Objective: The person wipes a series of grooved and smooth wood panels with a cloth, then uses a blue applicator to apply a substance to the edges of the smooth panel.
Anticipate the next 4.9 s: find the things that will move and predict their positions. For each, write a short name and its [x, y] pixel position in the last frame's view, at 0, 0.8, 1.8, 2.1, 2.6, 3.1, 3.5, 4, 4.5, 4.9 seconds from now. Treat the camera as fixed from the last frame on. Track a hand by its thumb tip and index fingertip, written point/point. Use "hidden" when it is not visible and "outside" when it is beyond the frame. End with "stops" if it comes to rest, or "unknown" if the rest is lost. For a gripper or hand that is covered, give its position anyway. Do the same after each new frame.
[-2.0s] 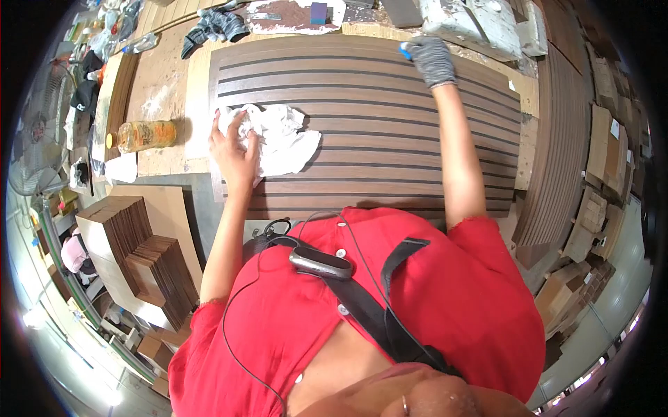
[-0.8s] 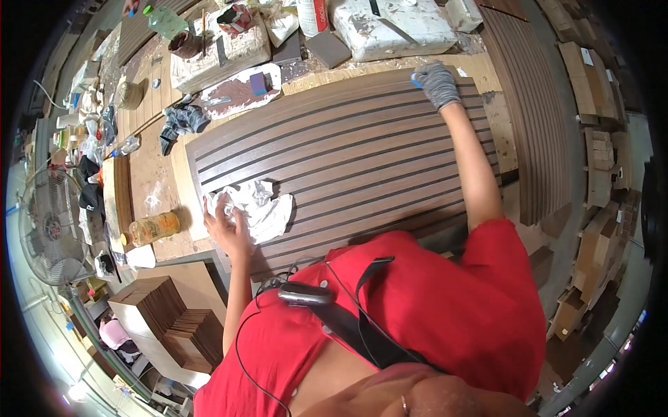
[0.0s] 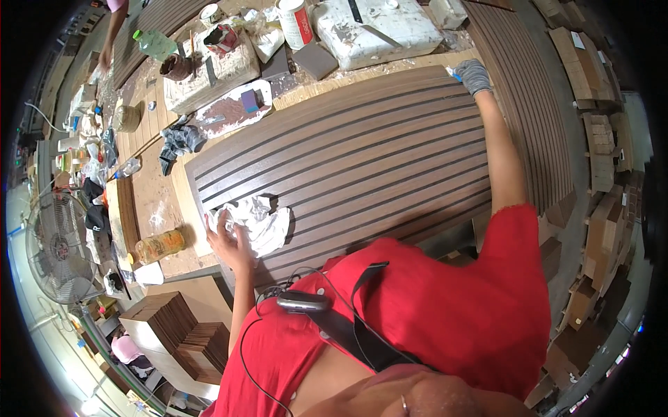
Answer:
small blue applicator: [456, 75] [307, 77] [385, 29] stops
white wiping cloth: [258, 224] [258, 224] [258, 224] [258, 224] [248, 220] [210, 171] [221, 160] [254, 139] [314, 109] [394, 84]
left hand: [236, 228]/[225, 213] [239, 225]/[226, 212] [237, 225]/[226, 213] [241, 223]/[228, 211] [219, 227]/[222, 209] [229, 232]/[213, 222] stops
right hand: [459, 71]/[461, 70] [317, 74]/[312, 65] [386, 33]/[392, 20] [394, 30]/[408, 21] [263, 224]/[246, 210] [215, 171]/[207, 157] [227, 156]/[227, 143] [258, 132]/[257, 120] [318, 105]/[320, 95] [396, 76]/[400, 74]

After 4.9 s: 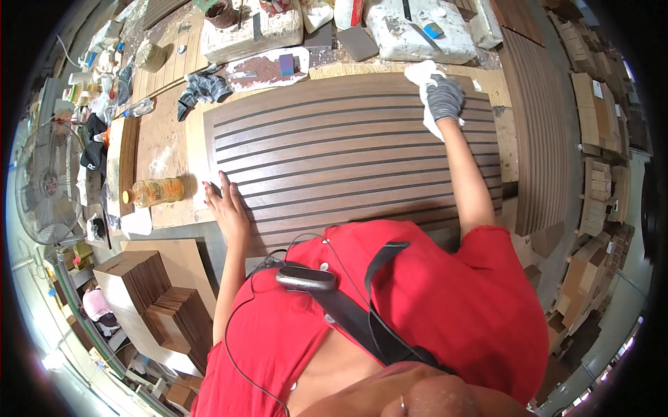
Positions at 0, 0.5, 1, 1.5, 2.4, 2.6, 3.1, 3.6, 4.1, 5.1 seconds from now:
white wiping cloth: [426, 83] [434, 82] [491, 93] [406, 83] [201, 129] [223, 152] [246, 250] [452, 208] [422, 214] [514, 139]
grooved wood panel with smooth back: [355, 158] [355, 158] [355, 158] [355, 158] [355, 158] [355, 158] [355, 158] [355, 158] [354, 158] [360, 144]
left hand: [233, 188]/[222, 173] [231, 190]/[221, 176] [232, 191]/[222, 177] [234, 188]/[223, 172] [238, 184]/[224, 170] [207, 206]/[201, 192] [224, 248]/[237, 241] [243, 251]/[247, 249] [258, 257]/[242, 262] [242, 248]/[222, 245]
right hand: [430, 76]/[432, 76] [438, 83]/[439, 76] [497, 84]/[499, 80] [405, 87]/[410, 74] [204, 129]/[206, 117] [213, 144]/[211, 136] [246, 245]/[230, 241] [459, 213]/[463, 199] [426, 218]/[432, 206] [520, 133]/[519, 127]

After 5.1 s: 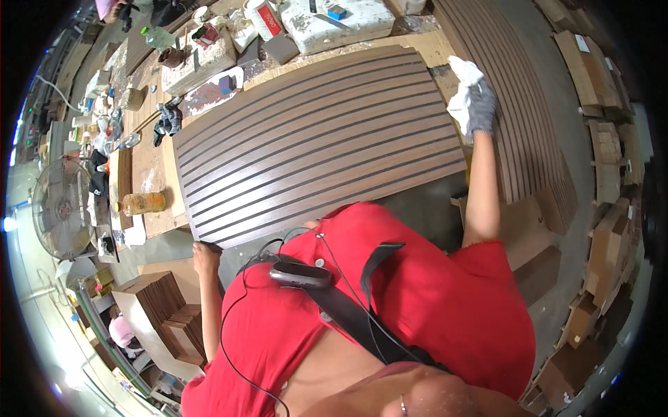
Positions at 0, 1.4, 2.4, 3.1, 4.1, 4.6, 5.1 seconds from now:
white wiping cloth: [463, 92] [434, 62] [533, 60] [599, 102] [122, 203] [111, 198] [168, 158]
grooved wood panel with smooth back: [318, 141] [310, 135] [310, 95] [287, 107] [335, 101] [318, 103] [292, 122]
left hand: [217, 247]/[201, 246] [201, 240]/[214, 246] [186, 189]/[194, 178] [96, 195]/[102, 176] [103, 200]/[114, 180] [103, 208]/[106, 176] [101, 198]/[93, 186]
right hand: [470, 84]/[469, 78] [429, 52]/[426, 54] [534, 38]/[521, 28] [588, 78]/[593, 65] [140, 204]/[115, 199] [132, 211]/[111, 203] [189, 166]/[163, 142]

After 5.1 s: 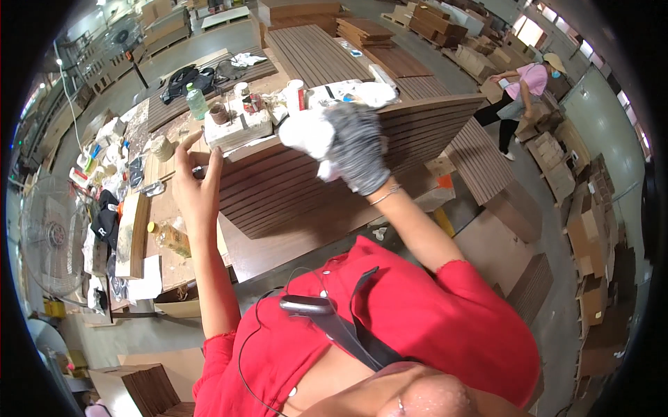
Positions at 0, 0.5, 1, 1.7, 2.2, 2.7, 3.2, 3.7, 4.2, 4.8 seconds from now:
white wiping cloth: [315, 130] [400, 120] [388, 111] [503, 97] [461, 95] [445, 96] [509, 121] [438, 98] [349, 115] [434, 104]
grooved wood panel with smooth back: [332, 172] [362, 166] [381, 151] [387, 141] [379, 146] [374, 152] [389, 151] [371, 147] [360, 145] [337, 168]
left hand: [215, 151]/[206, 140] [263, 138]/[257, 164] [261, 131]/[254, 150] [253, 129]/[245, 148] [243, 137]/[236, 154] [237, 144]/[228, 149] [244, 139]/[241, 158] [242, 138]/[238, 153] [257, 128]/[249, 139] [196, 161]/[197, 149]
right hand: [328, 141]/[326, 114] [411, 119]/[413, 107] [400, 118]/[401, 100] [498, 96]/[497, 93] [467, 93]/[466, 86] [453, 97]/[454, 88] [515, 116]/[517, 113] [445, 97]/[442, 86] [369, 122]/[361, 96] [446, 100]/[444, 89]

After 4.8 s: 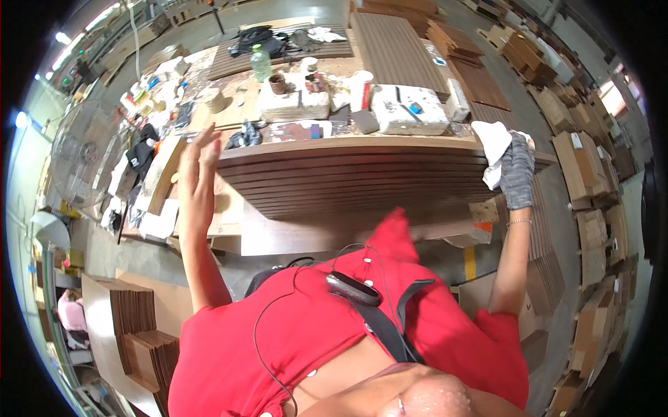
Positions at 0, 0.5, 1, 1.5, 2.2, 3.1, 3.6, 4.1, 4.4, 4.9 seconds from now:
white wiping cloth: [494, 146] [249, 158] [383, 141] [527, 146] [516, 147] [525, 239] [514, 230] [450, 179] [332, 175] [393, 224]
grooved wood panel with smooth back: [371, 179] [369, 188] [368, 187] [393, 175] [405, 155] [400, 244] [400, 223] [364, 217] [358, 221] [367, 231]
left hand: [209, 144]/[217, 129] [213, 158]/[229, 149] [205, 160]/[213, 146] [196, 142]/[212, 141] [215, 97]/[227, 96] [245, 303]/[243, 282] [250, 279]/[255, 268] [262, 276]/[271, 272] [264, 267]/[274, 270] [259, 257]/[267, 265]
right hand: [508, 147]/[510, 134] [270, 166]/[265, 138] [409, 148]/[412, 128] [536, 146]/[538, 140] [523, 133]/[527, 131] [512, 231]/[509, 223] [526, 225]/[527, 216] [448, 180]/[449, 168] [328, 178]/[325, 162] [394, 232]/[391, 218]

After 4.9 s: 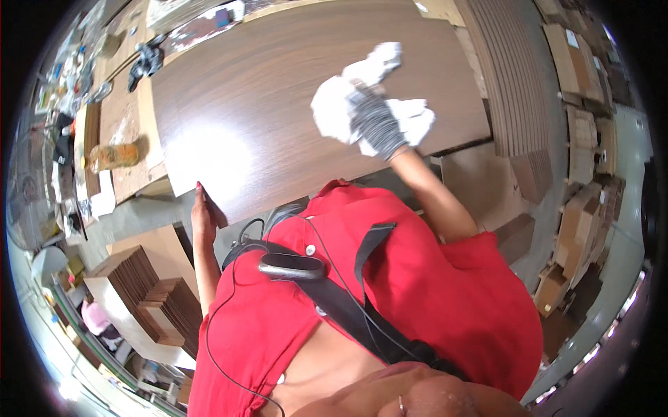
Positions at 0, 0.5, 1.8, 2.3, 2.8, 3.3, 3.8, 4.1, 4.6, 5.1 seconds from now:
white wiping cloth: [349, 104] [465, 117] [477, 178] [548, 195] [572, 215] [563, 226] [560, 231] [558, 226] [549, 224] [537, 223]
grooved wood panel with smooth back: [318, 115] [341, 102] [372, 98] [532, 73] [529, 118] [508, 143] [513, 152] [519, 139] [516, 132] [515, 135]
left hand: [195, 186]/[211, 188] [183, 182]/[195, 187] [170, 143]/[175, 149] outside outside [426, 33]/[431, 41] [441, 33]/[445, 42] [462, 32]/[465, 41] [469, 33]/[471, 42] [471, 38]/[474, 50]
right hand: [351, 114]/[344, 96] [466, 121]/[472, 110] [477, 182]/[477, 180] [563, 192]/[563, 190] [566, 214]/[566, 211] [547, 239]/[548, 236] [543, 242]/[543, 239] [540, 242]/[541, 239] [537, 241]/[537, 239] [534, 240]/[534, 237]

